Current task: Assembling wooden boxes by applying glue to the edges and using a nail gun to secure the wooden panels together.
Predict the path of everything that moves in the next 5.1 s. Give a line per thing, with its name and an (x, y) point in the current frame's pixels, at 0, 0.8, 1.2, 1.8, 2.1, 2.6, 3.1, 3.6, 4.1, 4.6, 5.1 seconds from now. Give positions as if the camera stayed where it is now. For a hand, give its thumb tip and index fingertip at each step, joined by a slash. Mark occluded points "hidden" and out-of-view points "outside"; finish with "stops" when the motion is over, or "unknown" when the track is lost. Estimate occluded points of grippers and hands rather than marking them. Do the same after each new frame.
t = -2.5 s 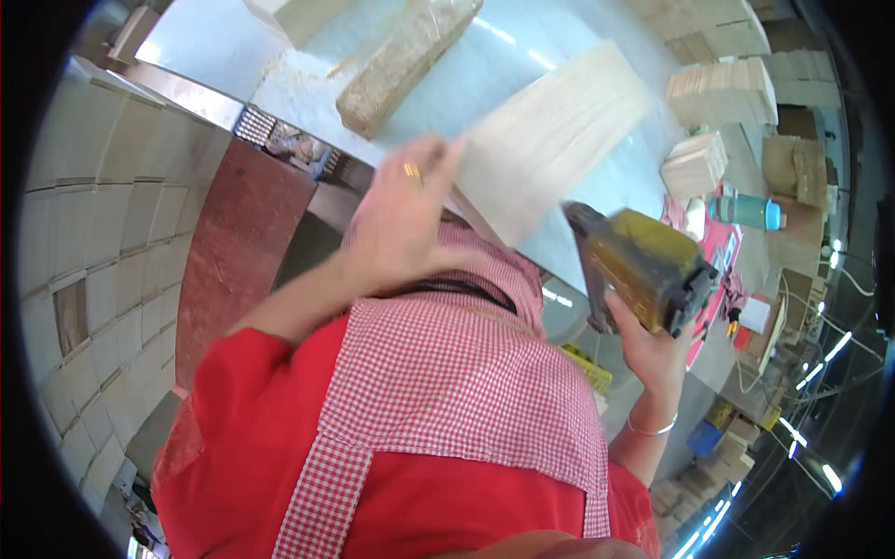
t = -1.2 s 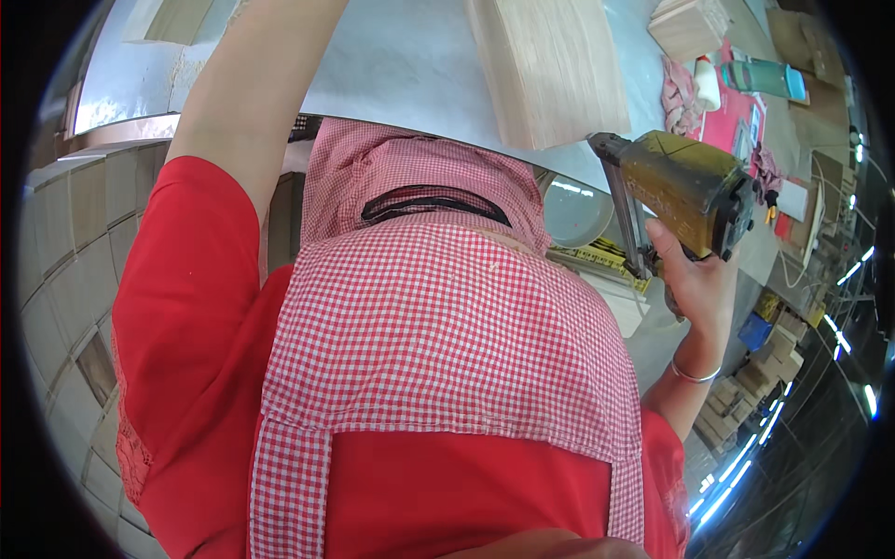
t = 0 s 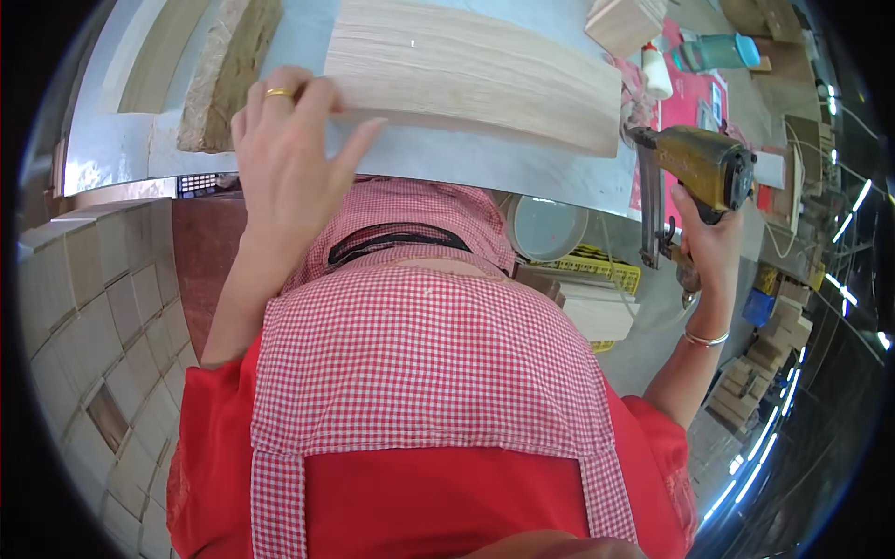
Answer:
long wooden box: (475, 77) (472, 80) (471, 82) (478, 70) (478, 74) (438, 80) (532, 81) (536, 77) (537, 66) (540, 103) (543, 113)
yellow pneumatic nail gun: (692, 175) (682, 198) (681, 196) (621, 161) (624, 166) (630, 144) (625, 171) (632, 161) (628, 157) (637, 114) (638, 119)
left hand: (374, 126)/(339, 94) (522, 127)/(536, 71) (519, 121)/(538, 59) (453, 104)/(463, 40) (456, 107)/(467, 47) (361, 137)/(334, 2) (496, 151)/(459, 6) (491, 144)/(456, 17) (494, 123)/(453, 7) (495, 150)/(474, 36) (499, 163)/(478, 42)
right hand: (674, 190)/(681, 188) (662, 215)/(668, 208) (660, 215)/(668, 206) (594, 187)/(612, 170) (592, 192)/(610, 182) (602, 182)/(617, 166) (593, 224)/(611, 190) (592, 213)/(611, 177) (587, 202)/(613, 175) (609, 160)/(631, 148) (603, 178)/(628, 134)

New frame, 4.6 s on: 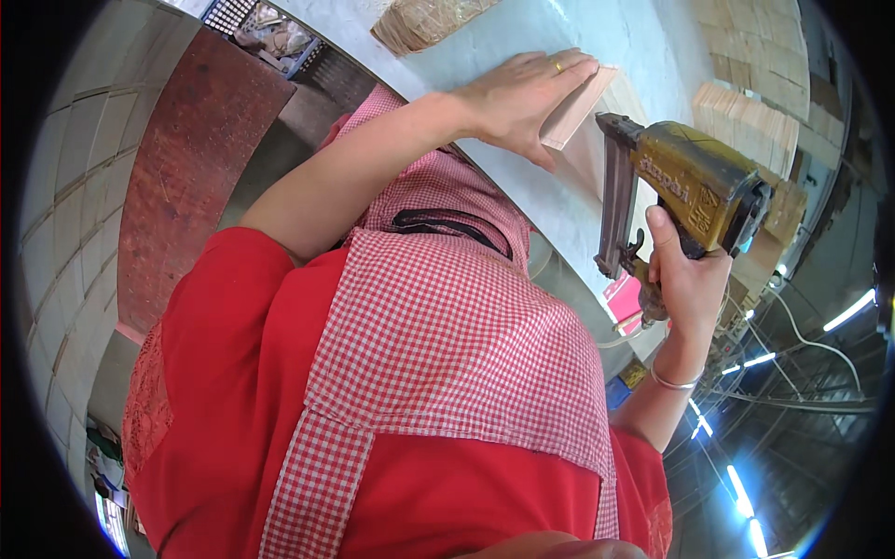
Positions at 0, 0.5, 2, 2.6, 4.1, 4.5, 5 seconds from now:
long wooden box: (598, 137) (598, 147) (585, 152) stops
yellow pneumatic nail gun: (685, 189) (688, 193) (655, 334) (651, 333) (614, 305) stops
strip of nails: hidden hidden hidden hidden (671, 257) (654, 275) (663, 282)
left hand: (548, 153)/(598, 64) (548, 166)/(601, 71) (589, 282)/(609, 257) (583, 377)/(590, 351) (541, 322)/(535, 299) (554, 327)/(542, 304) (546, 331)/(539, 301)
right hand: (655, 208)/(665, 207) (649, 219)/(670, 198) (643, 343)/(632, 346) (632, 345)/(613, 345) (669, 262)/(669, 265) (671, 271)/(668, 273) (662, 286)/(662, 287)

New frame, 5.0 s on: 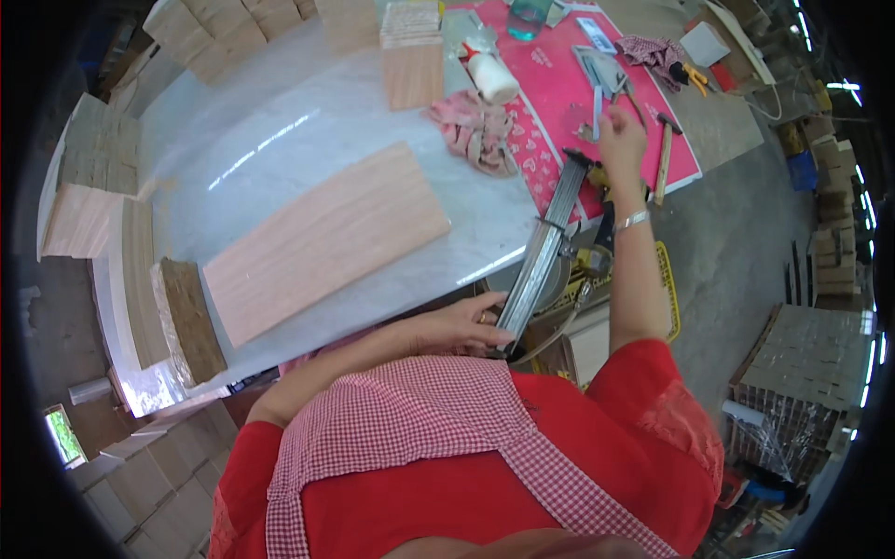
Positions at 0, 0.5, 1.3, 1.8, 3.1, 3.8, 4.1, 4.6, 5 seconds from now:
long wooden box: (329, 240) (329, 240) (329, 240) (329, 240) (310, 244) (303, 256) (301, 256) (308, 248) (309, 242)
yellow pneumatic nail gun: (576, 210) (584, 210) (586, 203) (591, 204) (198, 292) (205, 285) (215, 264) (202, 274) (559, 91)
strip of nails: (597, 112) (571, 180) hidden hidden hidden hidden hidden hidden hidden
left hand: (506, 340)/(510, 303) (511, 340)/(509, 301) (513, 350)/(513, 299) (512, 342)/(507, 310) (267, 311)/(255, 296) (269, 314)/(255, 298) (271, 315)/(256, 298) (268, 312)/(255, 297) (263, 323)/(251, 303)
right hand: (601, 115)/(606, 112) (574, 192)/(579, 182) (554, 196)/(565, 185) (612, 202)/(621, 208) (236, 297)/(220, 260) (241, 294)/(223, 256) (256, 269)/(233, 238) (248, 271)/(232, 238) (561, 108)/(570, 71)

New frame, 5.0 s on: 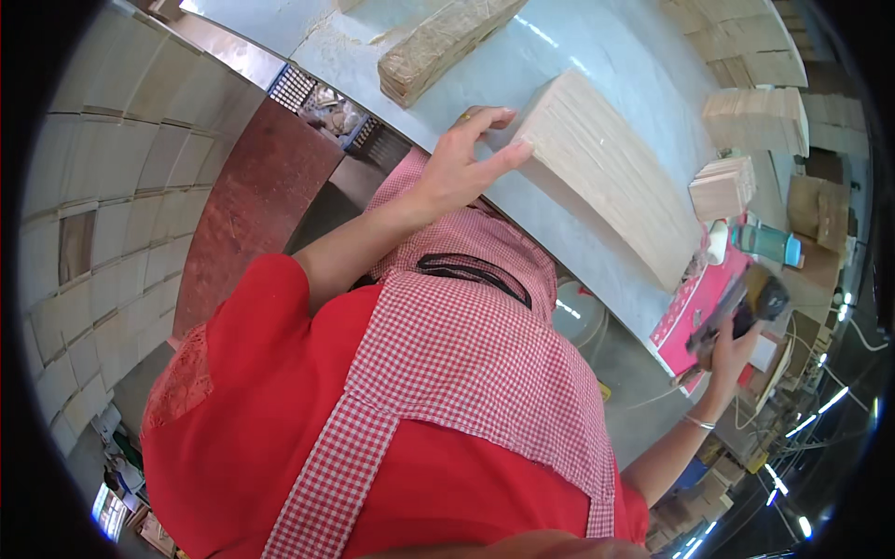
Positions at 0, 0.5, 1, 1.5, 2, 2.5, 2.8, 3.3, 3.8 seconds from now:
long wooden box: (613, 175) (601, 174) (599, 177) (586, 198) (570, 208) (574, 199) (601, 166) (593, 168) (598, 147)
yellow pneumatic nail gun: (738, 307) (686, 320) (685, 336) stops
left hand: (527, 152)/(511, 115) (508, 151)/(496, 119) (526, 52)/(516, 34) (490, 183)/(487, 121) (517, 235)/(553, 175) (455, 161)/(467, 126) (527, 62)/(536, 54) (468, 156)/(463, 160) (525, 215)/(519, 204)
right hand: (730, 312)/(747, 306) (679, 325)/(698, 321) (700, 274)/(701, 256) (627, 287)/(651, 281) (610, 288)/(630, 281) (617, 289)/(635, 279) (672, 274)/(678, 259) (700, 216)/(698, 210) (662, 172)/(664, 181)

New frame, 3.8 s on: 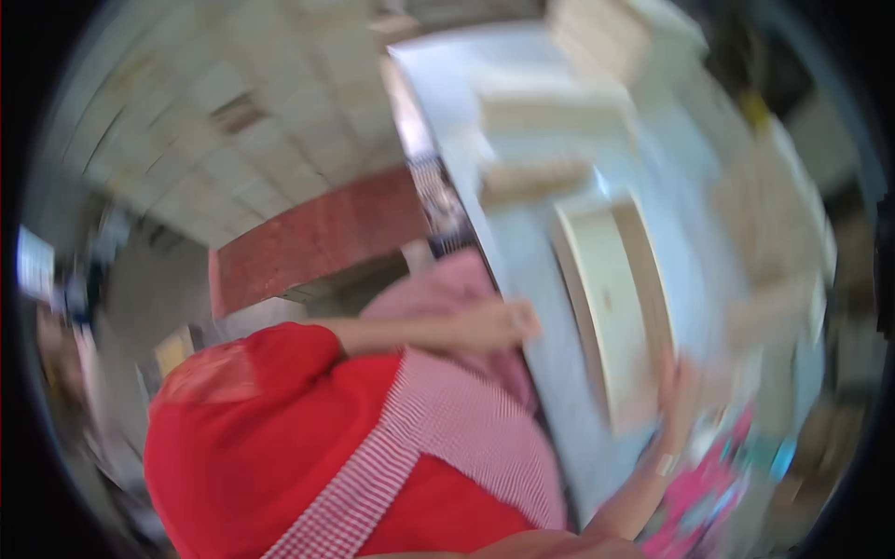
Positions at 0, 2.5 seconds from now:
right hand: (667, 357)/(668, 371) (719, 378)/(738, 416)

